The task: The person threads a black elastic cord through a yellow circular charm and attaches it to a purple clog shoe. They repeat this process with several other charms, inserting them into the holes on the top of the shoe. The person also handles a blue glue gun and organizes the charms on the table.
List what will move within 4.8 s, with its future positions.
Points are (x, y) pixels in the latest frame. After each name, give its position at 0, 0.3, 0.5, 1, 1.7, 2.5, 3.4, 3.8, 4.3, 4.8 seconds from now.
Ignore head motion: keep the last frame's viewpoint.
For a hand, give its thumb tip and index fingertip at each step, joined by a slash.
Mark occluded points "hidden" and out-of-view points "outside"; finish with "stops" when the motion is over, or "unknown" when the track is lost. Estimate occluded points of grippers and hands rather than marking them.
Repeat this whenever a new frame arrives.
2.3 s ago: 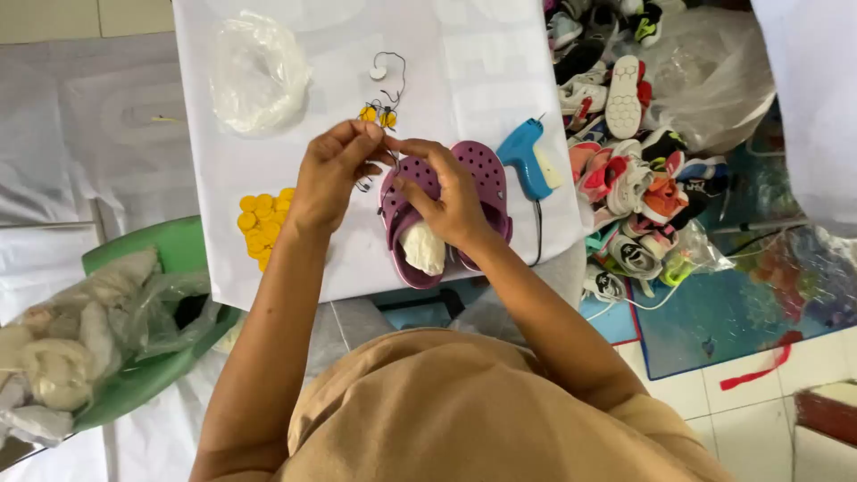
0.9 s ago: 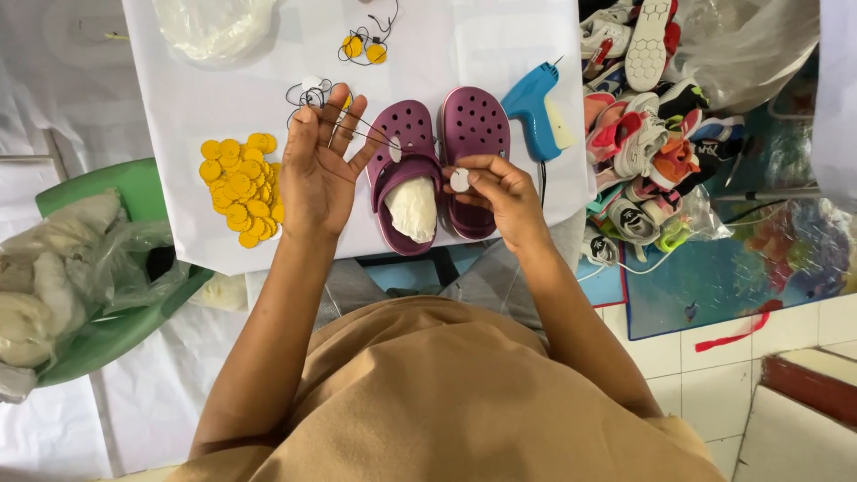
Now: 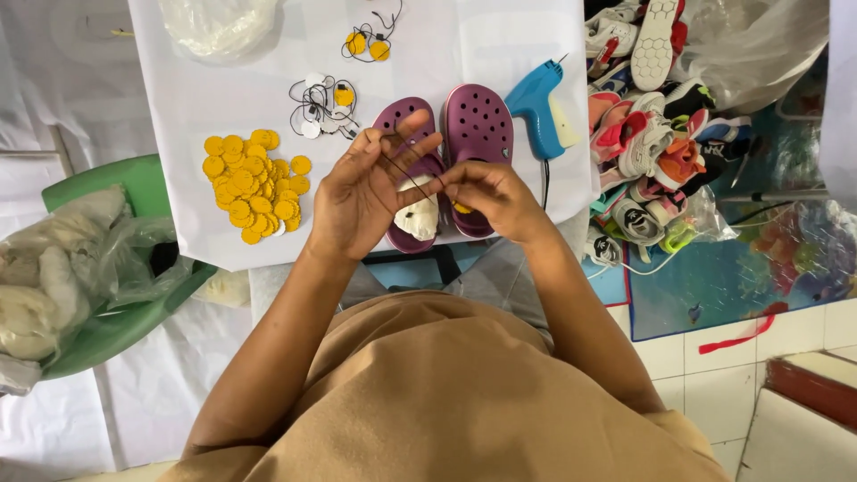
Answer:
yellow disc: (462, 208) (473, 205) (481, 203) (499, 198) (466, 191) (428, 183) (421, 204) (418, 213) (390, 191) (429, 211)
white disc with black cord: (408, 174) (441, 177) (461, 178) (506, 182) (468, 151) (465, 182) (435, 225) (431, 241) (431, 233) hidden
left hand: (371, 144)/(376, 154) (369, 134)/(378, 139) (433, 148)/(436, 150) (370, 102)/(375, 96) (463, 173)/(461, 157) (426, 186)/(430, 180) (427, 224)/(433, 219) (414, 218)/(420, 212) (384, 194)/(390, 183) (429, 213)/(434, 203)
right hand: (453, 190)/(440, 189) (466, 188)/(460, 175) (432, 242)/(424, 175) (514, 153)/(497, 163) (519, 134)/(466, 129) (474, 187)/(472, 161) (437, 230)/(440, 238) (439, 267)/(442, 277) (518, 326)/(511, 329) (464, 219)/(459, 211)

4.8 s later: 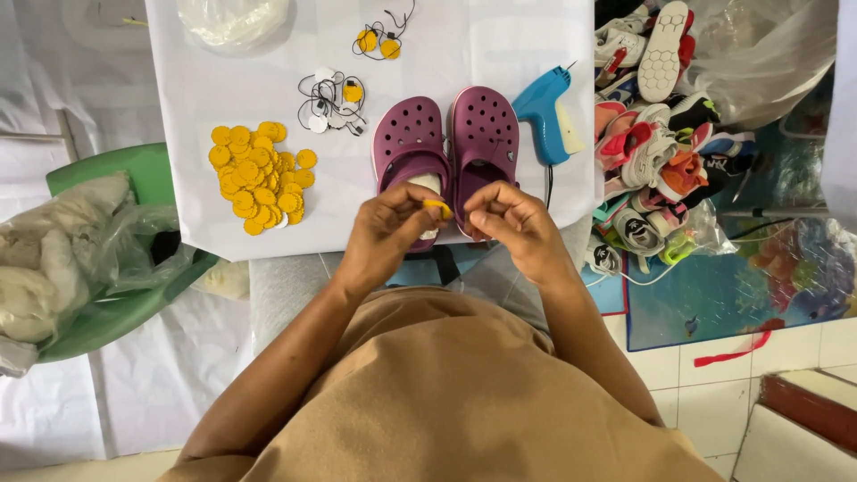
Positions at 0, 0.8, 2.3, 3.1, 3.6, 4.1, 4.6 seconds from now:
yellow disc: (437, 208) (458, 230) (430, 207) (394, 179) (401, 188) (421, 198) (440, 219)
white disc with black cord: hidden hidden (431, 217) (417, 201) (418, 211) (429, 216) (441, 222)
left hand: (437, 210)/(442, 200) (456, 232)/(456, 221) (425, 206)/(424, 199) (389, 182)/(393, 165) (397, 188)/(408, 176) (414, 200)/(426, 188) (435, 218)/(442, 192)
right hand: (472, 217)/(467, 210) (465, 221)/(463, 222) (452, 234)/(434, 210) (460, 234)/(453, 243) (460, 234)/(453, 240) (454, 214)/(444, 191) (448, 218)/(436, 205)

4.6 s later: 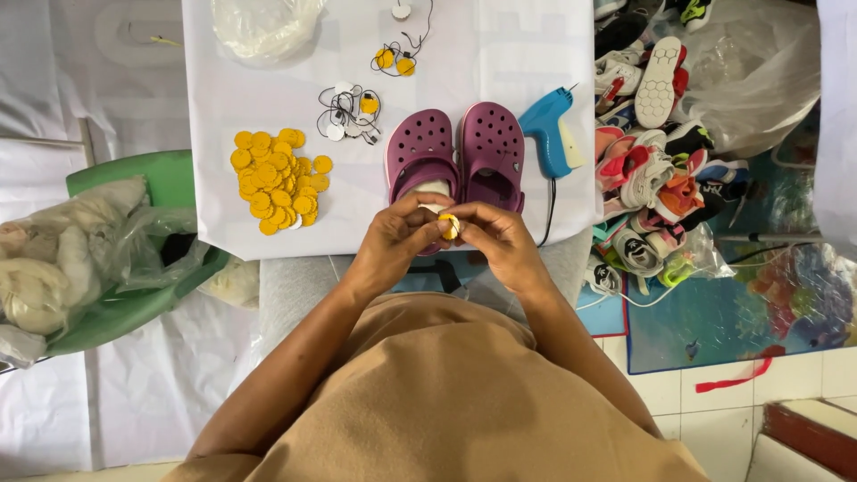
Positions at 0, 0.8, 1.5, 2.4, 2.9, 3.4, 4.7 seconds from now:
yellow disc: (449, 226) (433, 219) (418, 207) (444, 223) (446, 228) (457, 203) hidden
white disc with black cord: (450, 229) (431, 223) (418, 213) hidden hidden hidden (477, 85)
left hand: (444, 225)/(451, 201) (426, 215)/(432, 212) (412, 202)/(420, 193) (441, 227)/(444, 216) (439, 230)/(439, 220) (426, 219)/(428, 210) (387, 200)/(388, 194)
right hand: (457, 225)/(445, 213) (505, 192)/(499, 194) (539, 178)/(538, 174) (444, 236)/(442, 228) (446, 242)/(451, 239) (463, 211)/(463, 208) (517, 107)/(517, 102)

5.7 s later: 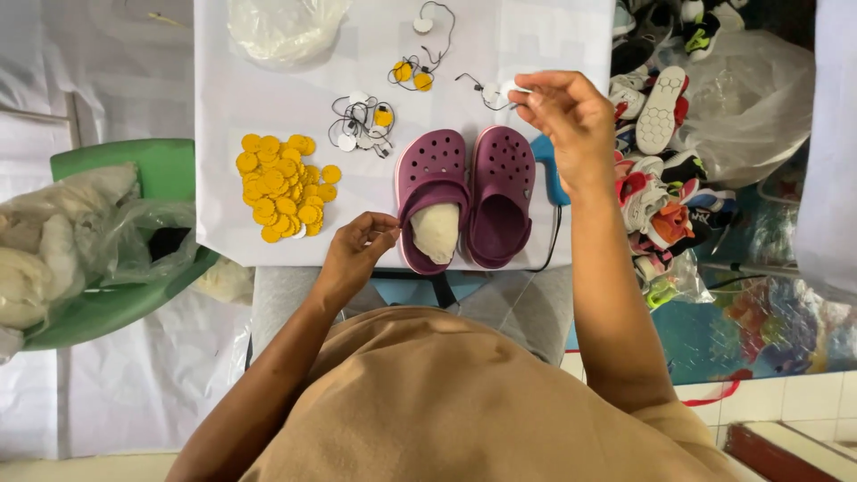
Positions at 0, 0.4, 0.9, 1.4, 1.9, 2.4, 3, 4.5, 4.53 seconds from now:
purple clog with white stuffing: (433, 201) (433, 201) (409, 211) (392, 229) (420, 202) (418, 198) stops
empty purple clog: (501, 197) (501, 197) (497, 205) (516, 226) (525, 220) (525, 220) (525, 220) (493, 222) (484, 220)
white disc with black cord: (513, 90) (491, 93) stops
white disc with black cord: hidden hidden (462, 194) (462, 194) (462, 194) (471, 175) (468, 113) (449, 90) (449, 90)
left hand: (396, 236)/(399, 227) (388, 239)/(387, 225) (381, 227)/(374, 213) (367, 249)/(357, 226) (395, 222)/(384, 194) (400, 230)/(386, 196) (396, 226)/(380, 194) stops
right hand: (528, 100)/(535, 80) (490, 171)/(498, 146) (518, 213)/(522, 182) (533, 234)/(536, 212) (477, 209)/(488, 183) (482, 194)/(490, 188) (509, 90)/(500, 75) (524, 236)/(526, 215) (516, 235)/(520, 214)

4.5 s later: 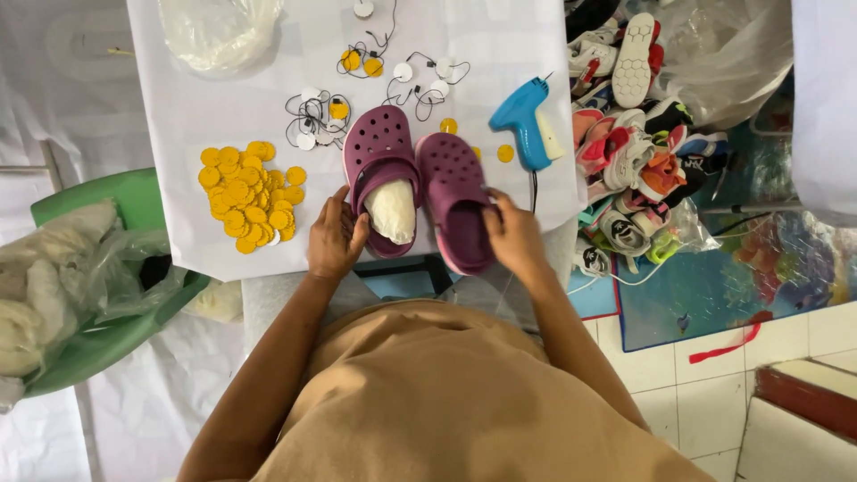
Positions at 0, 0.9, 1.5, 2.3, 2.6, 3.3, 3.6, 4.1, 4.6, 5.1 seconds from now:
purple clog with white stuffing: (383, 179) (383, 183) (384, 183) (384, 183) (385, 183) (407, 179) stops
empty purple clog: (457, 202) (452, 198) (452, 198) (452, 198) (452, 198) (467, 196) (473, 189) stops
yellow disc: (449, 126) (449, 126) (449, 126) (453, 128) (470, 124) (408, 201) (366, 220) (345, 213) (344, 209) (344, 206)
yellow disc: (505, 154) (480, 157) hidden hidden hidden hidden hidden hidden hidden hidden
left hand: (365, 216)/(347, 188) (370, 221)/(350, 194) (371, 221)/(350, 193) (372, 219)/(351, 192) (371, 220)/(352, 191) (380, 207)/(365, 167) (360, 214)/(375, 201) (351, 214)/(352, 200) (380, 207)/(366, 178) (370, 206)/(358, 196)
right hand: (490, 213)/(492, 192) (489, 170)/(484, 156) (482, 166)/(485, 158) (458, 132)/(461, 124) (479, 132)/(488, 129) (426, 206)/(430, 200) (379, 221)/(380, 214) (412, 204)/(398, 187) (451, 219)/(444, 211) (451, 213)/(443, 208)

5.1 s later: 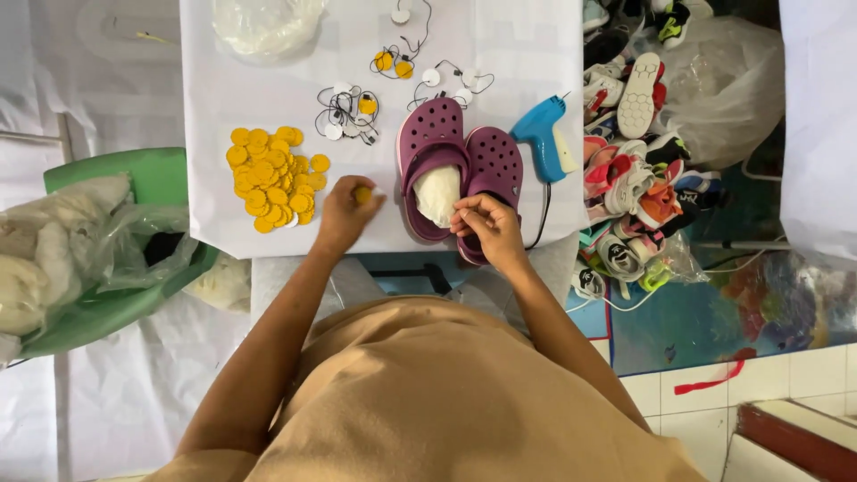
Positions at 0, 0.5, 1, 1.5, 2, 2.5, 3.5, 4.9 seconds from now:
yellow disc: (362, 195) (258, 126) (257, 105) stops
yellow disc: hidden (273, 137) (259, 115) (243, 91) stops
yellow charm with black cord: (367, 106) (367, 106) (367, 106) (367, 106) (367, 106) (364, 104) (400, 188) hidden
left hand: (384, 200)/(374, 189) (250, 122)/(258, 104) (250, 91)/(253, 71) (337, 114)/(336, 114) (330, 124)/(336, 69) (338, 85)/(336, 86) (400, 177)/(409, 172) (392, 191)/(398, 182)
right hand: (463, 211)/(456, 206) (463, 212)/(456, 206) (463, 215)/(456, 208) (460, 215)/(453, 210) (462, 214)/(455, 209) (464, 214)/(457, 209) (406, 202)/(400, 204) (422, 208)/(403, 188)

